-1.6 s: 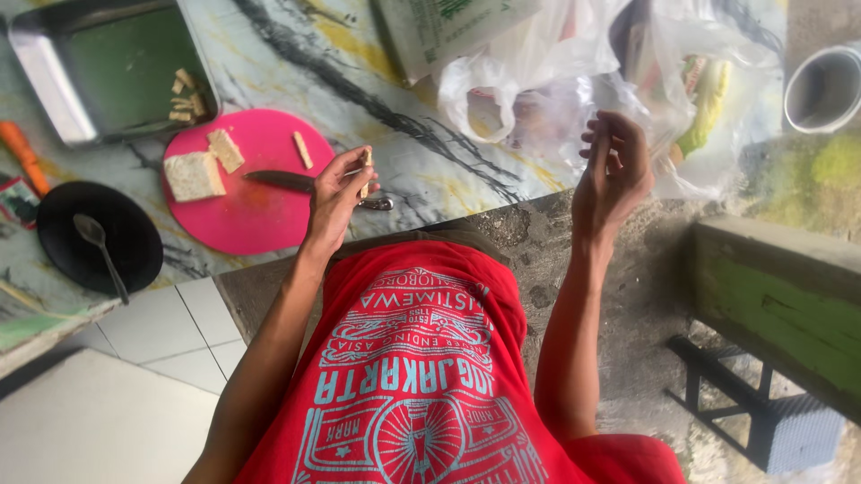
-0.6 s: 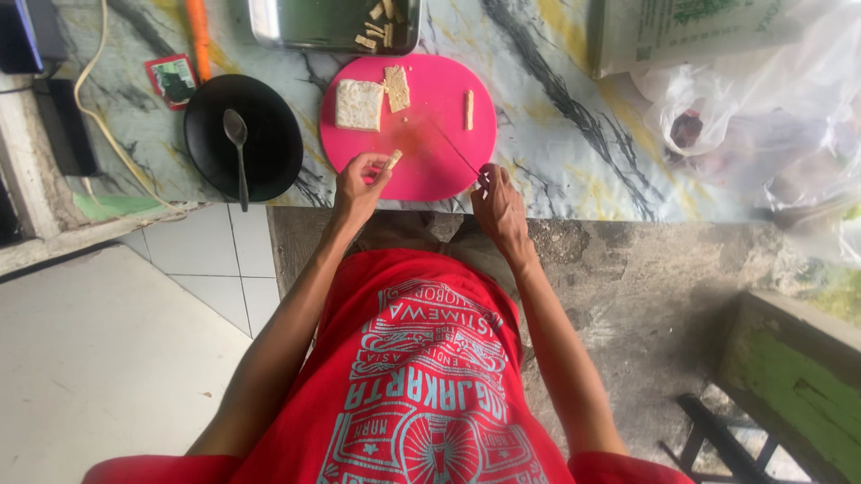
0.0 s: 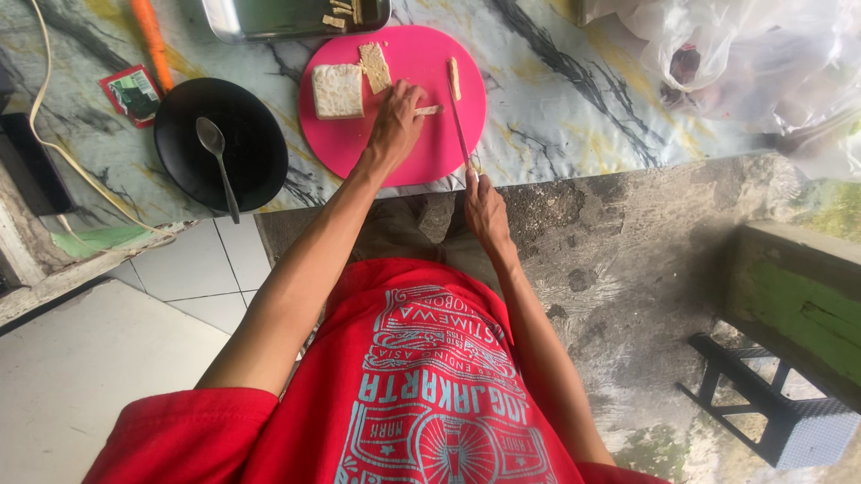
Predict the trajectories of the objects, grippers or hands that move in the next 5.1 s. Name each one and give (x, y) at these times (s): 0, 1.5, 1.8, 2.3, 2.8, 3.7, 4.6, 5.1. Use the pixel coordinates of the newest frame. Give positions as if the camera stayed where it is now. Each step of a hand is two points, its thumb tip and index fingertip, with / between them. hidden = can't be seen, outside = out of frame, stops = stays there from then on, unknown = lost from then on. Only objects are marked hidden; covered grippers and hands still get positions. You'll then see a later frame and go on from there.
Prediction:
kitchen knife with patterned handle: (464, 148) (443, 151) (474, 144) (464, 154) (467, 148) (462, 135) (456, 129) (456, 129)
thin tempeh strip: (422, 110) (427, 116) (434, 118) (427, 123) (422, 127) (341, 9) hidden hidden
thin tempeh strip: (455, 78) (455, 78) (455, 78) (455, 78) (455, 78) (455, 78) (424, 91) (384, 140)
left hand: (418, 111)/(427, 95) (424, 127)/(423, 119) (431, 121)/(437, 104) (433, 131)/(429, 113) (427, 134)/(428, 117) (356, 10)/outside (367, 124)/(363, 109) (378, 136)/(379, 132)
right hand: (470, 184)/(470, 163) (455, 197)/(452, 167) (483, 190)/(478, 166) (487, 201)/(479, 179) (495, 191)/(483, 169) (481, 163)/(485, 145) (416, 100)/(424, 98) (457, 131)/(457, 103)

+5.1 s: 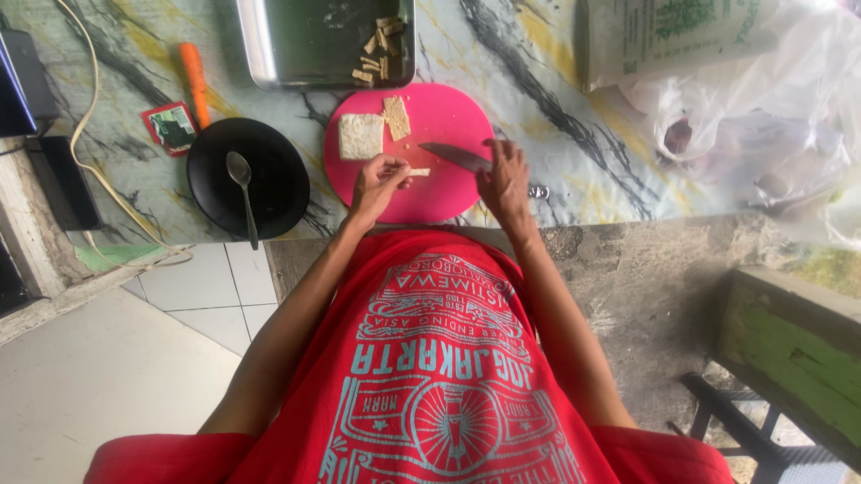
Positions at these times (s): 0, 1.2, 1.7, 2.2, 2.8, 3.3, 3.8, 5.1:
kitchen knife with patterned handle: (482, 167) (482, 186) (469, 196) (467, 201) (465, 201) (474, 186) (510, 191) (506, 163)
thin tempeh strip: (414, 172) (457, 152) (457, 155) (458, 158) (460, 160) (460, 162) (462, 163) hidden
left hand: (407, 167)/(408, 162) (457, 151)/(454, 145) (448, 151)/(451, 145) (449, 156)/(451, 145) (448, 156)/(450, 152) (455, 162)/(454, 157) (455, 162)/(454, 162) (408, 142)/(407, 140)
right hand: (480, 167)/(483, 142) (483, 220)/(481, 195) (467, 227)/(466, 202) (464, 230)/(463, 208) (456, 222)/(473, 211) (469, 220)/(472, 205) (507, 214)/(511, 227) (512, 193)/(522, 188)

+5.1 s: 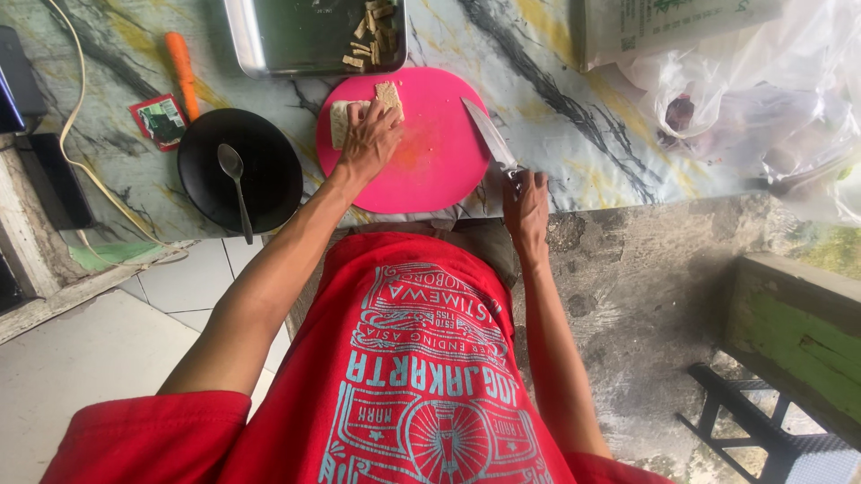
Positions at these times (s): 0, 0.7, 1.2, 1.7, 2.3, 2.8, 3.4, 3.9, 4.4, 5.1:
flat tempeh slice: (389, 101) (389, 101) (388, 105) (394, 116) (401, 128) (372, 149) (359, 132) (347, 120) stops
bunch of tempeh crumbs: hidden hidden hidden hidden hidden hidden (400, 152) (407, 159) (427, 141) (433, 139)
left hand: (399, 133)/(398, 130) (404, 141)/(409, 140) (408, 155)/(410, 140) (397, 145)/(400, 100) (409, 146)/(410, 118) (380, 156)/(370, 146) (359, 136)/(353, 131) (345, 135)/(333, 122) (345, 149)/(339, 138) (415, 166)/(409, 133)
right hand: (507, 182)/(516, 177) (438, 117)/(431, 100) (404, 115)/(391, 89) (415, 131)/(407, 118) (416, 128)/(408, 108) (383, 132)/(378, 108) (407, 132)/(402, 107) (417, 171)/(406, 154) (443, 178)/(429, 154) (470, 164)/(468, 144)

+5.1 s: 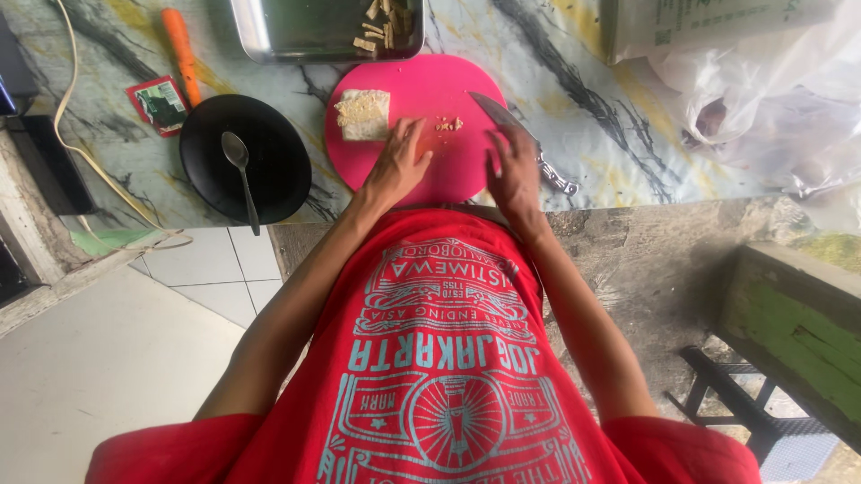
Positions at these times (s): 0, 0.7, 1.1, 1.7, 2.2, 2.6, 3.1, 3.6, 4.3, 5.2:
kitchen knife with patterned handle: (526, 142) (516, 136) (500, 143) (487, 171) (489, 176) (536, 187) (740, 239) (756, 210) (746, 141) (571, 97)
bunch of tempeh crumbs: (448, 125) (457, 126) (453, 127) (457, 136) (462, 137) (522, 135) (798, 173) hidden hidden hidden
left hand: (428, 152)/(423, 118) (438, 143)/(452, 119) (438, 144)/(444, 109) (449, 138)/(456, 124) (451, 140)/(458, 130) (505, 139)/(517, 128) (774, 168)/(796, 164) (757, 142)/(780, 135) (551, 144)/(557, 128) (359, 117)/(344, 95)
right hand: (486, 153)/(485, 132) (523, 155)/(524, 138) (513, 158)/(515, 148) (501, 187)/(499, 180) (501, 188)/(498, 184) (547, 202)/(540, 199) (735, 264)/(726, 250) (749, 239)/(751, 228) (750, 196)/(754, 173) (571, 130)/(569, 121)

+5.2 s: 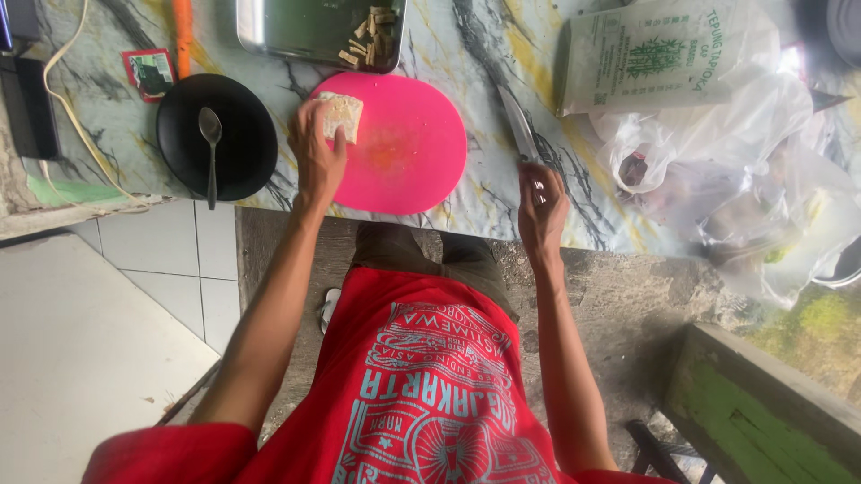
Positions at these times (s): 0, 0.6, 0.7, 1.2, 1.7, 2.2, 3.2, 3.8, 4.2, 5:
flat tempeh slice: (336, 116) (338, 111) (338, 112) (346, 143) (346, 145) (370, 167) (531, 217) (392, 155) stops
left hand: (341, 130)/(330, 107) (347, 119)/(337, 101) (348, 116)/(339, 101) (356, 139)/(348, 128) (355, 138)/(351, 131) (368, 152)/(378, 147) (508, 215)/(514, 198) (377, 157)/(374, 143) (336, 165)/(330, 154) (684, 229)/(695, 219)
right hand: (524, 173)/(523, 166) (530, 412)/(539, 313) outside unknown

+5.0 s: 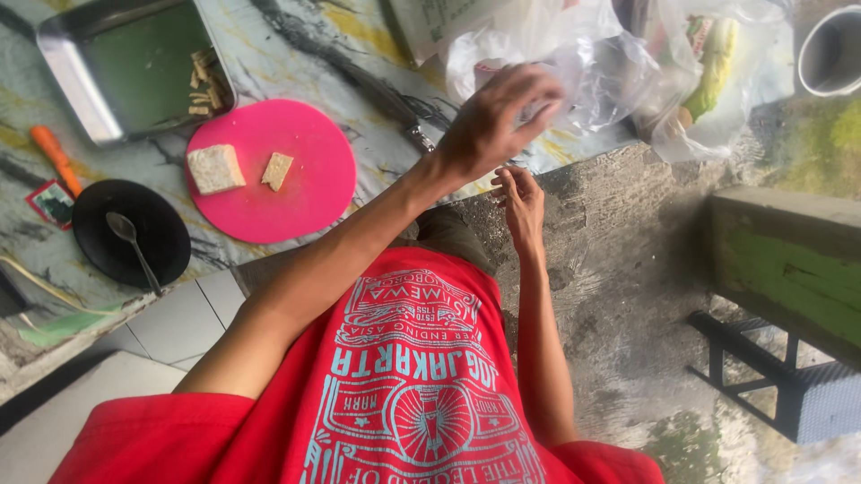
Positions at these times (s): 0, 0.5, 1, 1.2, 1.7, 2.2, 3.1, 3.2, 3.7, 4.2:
kitchen knife with patterned handle: (408, 121) (408, 121) (404, 107) (402, 106) (386, 160) (334, 186) (306, 197) (306, 198) (294, 202) (300, 207)
white tempeh block: (215, 169) (215, 169) (216, 161) (212, 156) (198, 164) stops
left hand: (550, 111)/(552, 97) (404, 131)/(405, 116) (263, 167)/(212, 137) (243, 164)/(204, 131) (295, 172)/(286, 141) (310, 178)/(292, 136) (305, 164)/(295, 137) stops
right hand: (504, 172)/(498, 172) (470, 161)/(468, 163) (417, 145)/(417, 114) (420, 133)/(422, 101) (402, 176)/(410, 176) (354, 204)/(361, 199) (332, 220)/(327, 199) (330, 220)/(327, 201) (319, 218)/(327, 209) (327, 229)/(326, 214)

